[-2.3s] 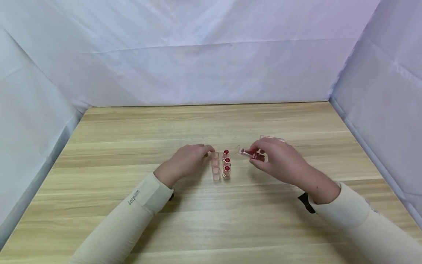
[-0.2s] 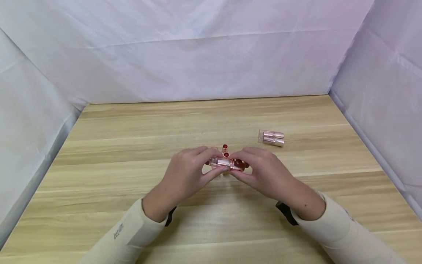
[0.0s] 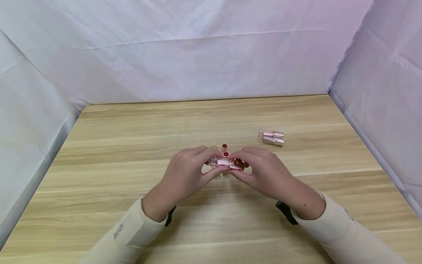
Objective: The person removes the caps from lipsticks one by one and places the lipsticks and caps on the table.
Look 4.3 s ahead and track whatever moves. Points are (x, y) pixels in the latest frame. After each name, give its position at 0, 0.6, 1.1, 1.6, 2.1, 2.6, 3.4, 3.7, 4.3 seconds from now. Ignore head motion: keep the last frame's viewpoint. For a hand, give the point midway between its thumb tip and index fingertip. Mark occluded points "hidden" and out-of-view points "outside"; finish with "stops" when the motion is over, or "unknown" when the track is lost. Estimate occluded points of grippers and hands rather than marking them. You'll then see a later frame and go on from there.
red lipstick in rose-gold tube: (231, 164) (231, 164) (231, 165) (231, 165) (235, 163) (242, 151) (237, 137) (235, 140) (231, 142)
clear pink lipstick cap: (218, 162) (219, 163) (219, 163) (219, 163) (215, 160) (213, 156) (206, 133) (211, 138) (210, 137)
left hand: (224, 166) (226, 167) (226, 168) (225, 168) (220, 163) (214, 157) (205, 137) (209, 141) (209, 141)
right hand: (229, 168) (229, 169) (230, 171) (230, 171) (234, 167) (237, 156) (234, 143) (233, 145) (230, 147)

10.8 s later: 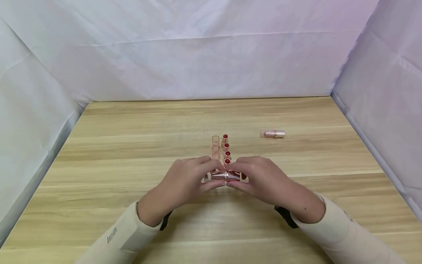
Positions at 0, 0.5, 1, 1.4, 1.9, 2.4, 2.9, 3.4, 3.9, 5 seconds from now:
red lipstick in rose-gold tube: (227, 175) (230, 175) (232, 175) (234, 175) (236, 174) (236, 176) (235, 176) (234, 178) stops
right hand: (226, 182) (228, 180) (232, 182) (232, 182) (234, 181) (235, 184) (235, 184) (234, 184) stops

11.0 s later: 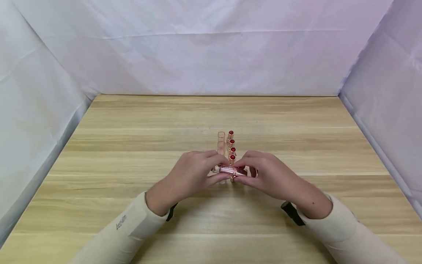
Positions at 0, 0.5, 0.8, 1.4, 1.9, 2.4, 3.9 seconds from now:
red lipstick in rose-gold tube: (234, 171) (235, 170) (235, 170) (235, 173) (236, 172) (236, 172) (246, 172)
right hand: (234, 177) (237, 176) (236, 177) (236, 179) (236, 178) (237, 179) (246, 176)

